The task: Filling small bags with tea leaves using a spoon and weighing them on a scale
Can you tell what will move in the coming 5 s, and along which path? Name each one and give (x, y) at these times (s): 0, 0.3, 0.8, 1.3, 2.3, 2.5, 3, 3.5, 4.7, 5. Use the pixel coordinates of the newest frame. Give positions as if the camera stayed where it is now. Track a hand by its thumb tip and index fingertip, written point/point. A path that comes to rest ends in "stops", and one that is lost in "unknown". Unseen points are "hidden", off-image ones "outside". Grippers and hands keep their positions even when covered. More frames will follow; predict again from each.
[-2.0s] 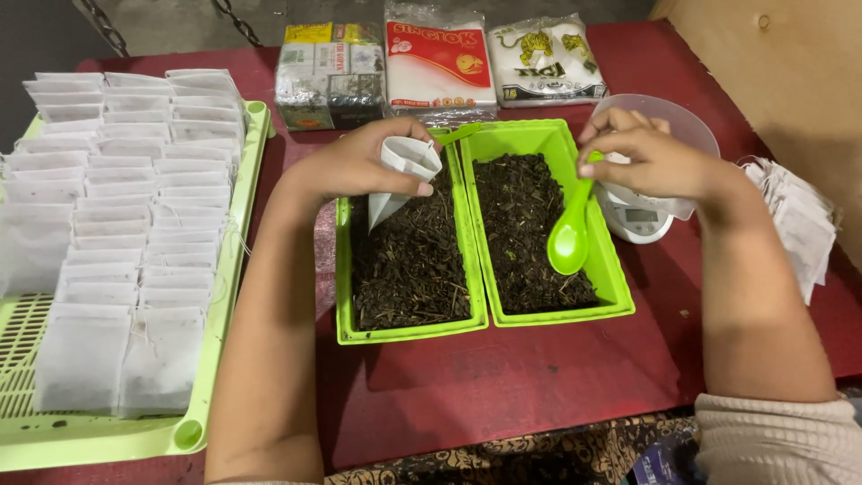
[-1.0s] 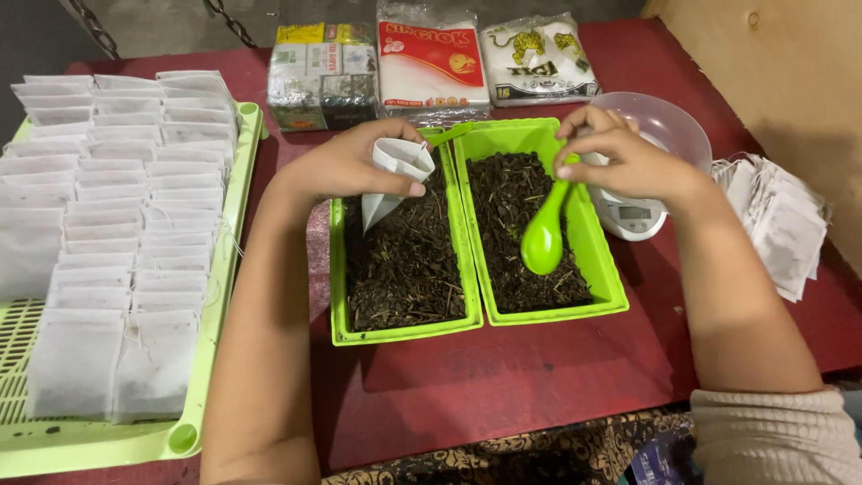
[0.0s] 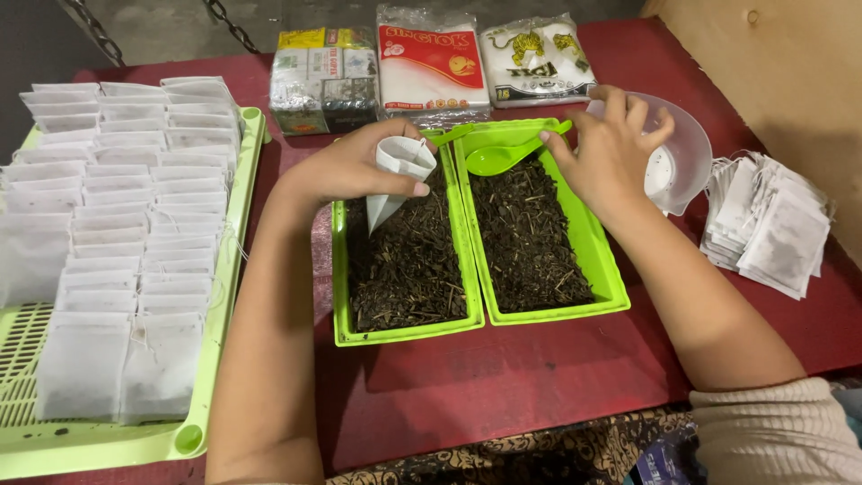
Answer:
green plastic spoon: (513, 152) (558, 145) stops
white drawstring bag filled with tea: (399, 176) (420, 170) (499, 164) (482, 144) (492, 154) (490, 156) (494, 160) (502, 160) (501, 163) (495, 175)
left hand: (424, 192)/(427, 156) (450, 180)/(441, 153) (530, 216)/(487, 133) (475, 175)/(461, 164) (476, 198)/(478, 152) (477, 193)/(483, 170) (479, 198)/(479, 171) (472, 183)/(467, 167) (473, 201)/(473, 176) (479, 208)/(483, 188)
right hand: (542, 135)/(568, 129) (512, 152)/(519, 135) (488, 197)/(495, 171) (490, 185)/(490, 166) (488, 195)/(479, 172) (486, 196)/(478, 169) (492, 189)/(486, 150) (498, 190)/(507, 143) (493, 186)/(500, 138) (493, 194)/(494, 172)

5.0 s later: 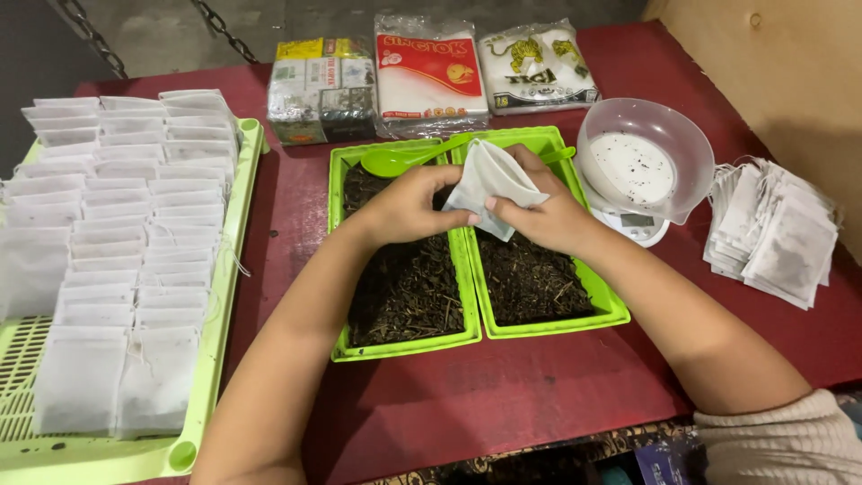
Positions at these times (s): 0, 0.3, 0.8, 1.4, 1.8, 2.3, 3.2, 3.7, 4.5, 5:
white drawstring bag filled with tea: (492, 186) (493, 189) (488, 182) (472, 172) (471, 185) (464, 169) (461, 163) (470, 163) (475, 162) (492, 166)
left hand: (475, 219)/(479, 199) (477, 221)/(469, 201) (473, 207)/(464, 193) (473, 203)/(475, 187) (465, 193)/(473, 174) (464, 167)/(466, 179) (471, 189)/(471, 175) (467, 213)/(474, 173) (470, 194)/(470, 185) (477, 206)/(472, 183)
right hand: (490, 205)/(490, 183) (489, 213)/(486, 188) (495, 186)/(492, 170) (490, 191)/(490, 179) (489, 194)/(489, 188) (484, 205)/(481, 194) (487, 201)/(487, 197) stops

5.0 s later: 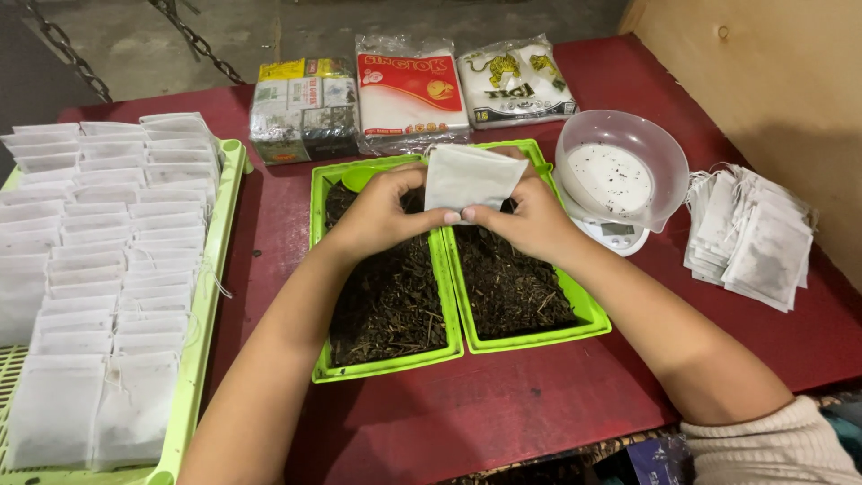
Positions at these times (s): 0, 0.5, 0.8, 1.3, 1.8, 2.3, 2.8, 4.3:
white drawstring bag filled with tea: (470, 181) (464, 185) (463, 176) (462, 182) (457, 181) (458, 189) (456, 182) (449, 184)

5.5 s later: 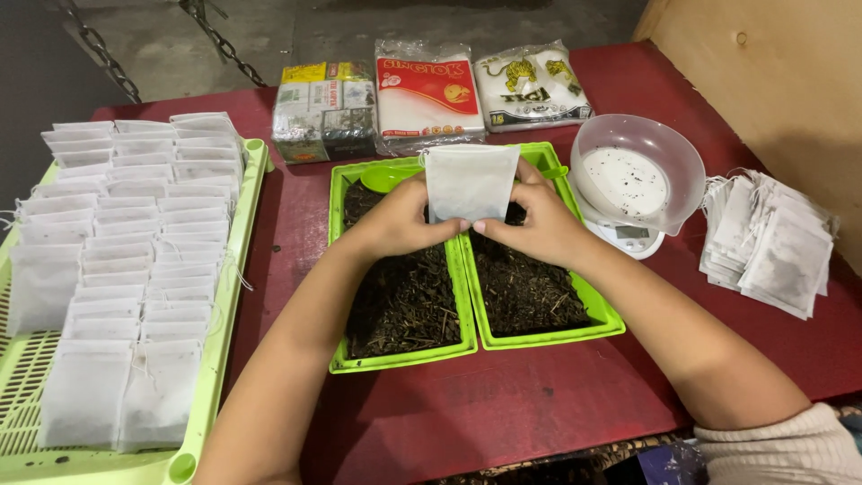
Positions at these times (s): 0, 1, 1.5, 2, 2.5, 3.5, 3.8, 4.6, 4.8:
white drawstring bag filled with tea: (469, 185) (483, 175) (481, 179) (477, 175) (480, 170) (646, 142) (627, 160) (620, 158) (620, 158)
left hand: (464, 231)/(466, 213) (470, 213)/(470, 197) (471, 212)/(470, 198) (460, 201)/(464, 196) (453, 188)/(439, 191) (448, 181)/(440, 184) (445, 183)/(437, 188) stops
right hand: (478, 231)/(482, 207) (483, 214)/(482, 195) (482, 210)/(482, 195) (491, 197)/(492, 198) (491, 197)/(495, 192) (661, 149)/(662, 153) (639, 170)/(659, 167) (686, 133)/(682, 130) (681, 134)/(680, 131)

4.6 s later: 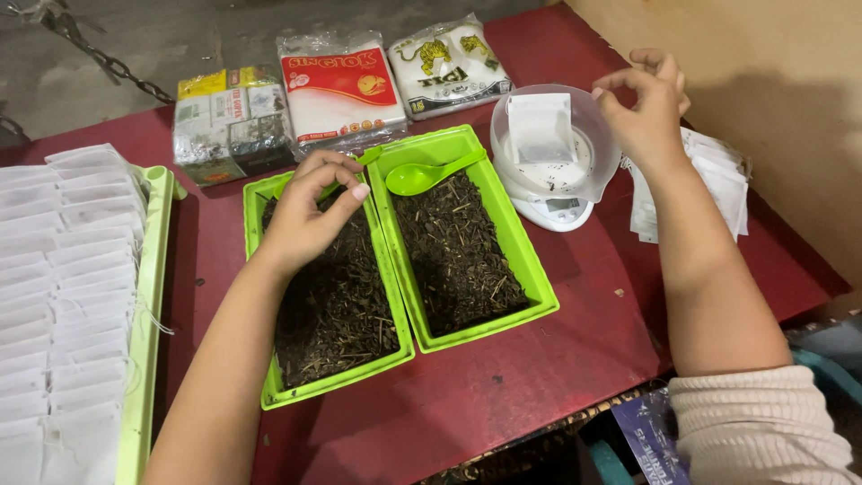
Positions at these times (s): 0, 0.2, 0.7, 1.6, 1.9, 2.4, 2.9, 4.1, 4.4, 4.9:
white drawstring bag filled with tea: (541, 129) (541, 129) (541, 129) (541, 129) (541, 128) (539, 130) (531, 96) outside (11, 471) outside
left hand: (363, 190)/(356, 195) (363, 189)/(356, 195) (364, 191)/(357, 197) (367, 192)/(360, 197) (370, 194)/(361, 198) (373, 196)/(364, 198) (366, 193)/(362, 191) outside outside outside
right hand: (599, 94)/(596, 92) (595, 96)/(593, 93) (591, 100)/(590, 94) (578, 110)/(578, 97) (556, 101)/(552, 93) (547, 101)/(548, 108) (565, 76)/(558, 78) (51, 435)/(77, 387) (32, 453)/(55, 424) outside/(9, 452)

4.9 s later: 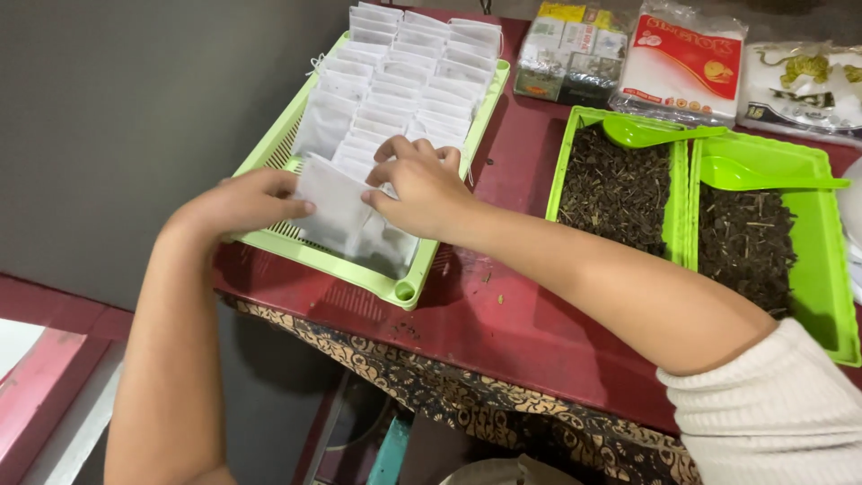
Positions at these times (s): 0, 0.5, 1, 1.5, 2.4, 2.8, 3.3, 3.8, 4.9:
white drawstring bag filled with tea: (333, 205) (318, 135) (320, 135) (333, 124) stops
empty white drawstring tea bag: hidden hidden hidden hidden hidden outside outside outside (729, 136)
left hand: (312, 212)/(305, 213) (291, 141)/(287, 136) (292, 132)/(267, 103) (327, 166)/(323, 115) (675, 255)/(716, 185) (710, 275)/(747, 204) (754, 273)/(802, 200) (758, 179)/(784, 113) (735, 126)/(726, 118)
right hand: (370, 198)/(375, 194) (455, 201)/(455, 192) (533, 180)/(530, 169) (642, 196)/(627, 185) outside outside outside outside (765, 119)/(787, 109)

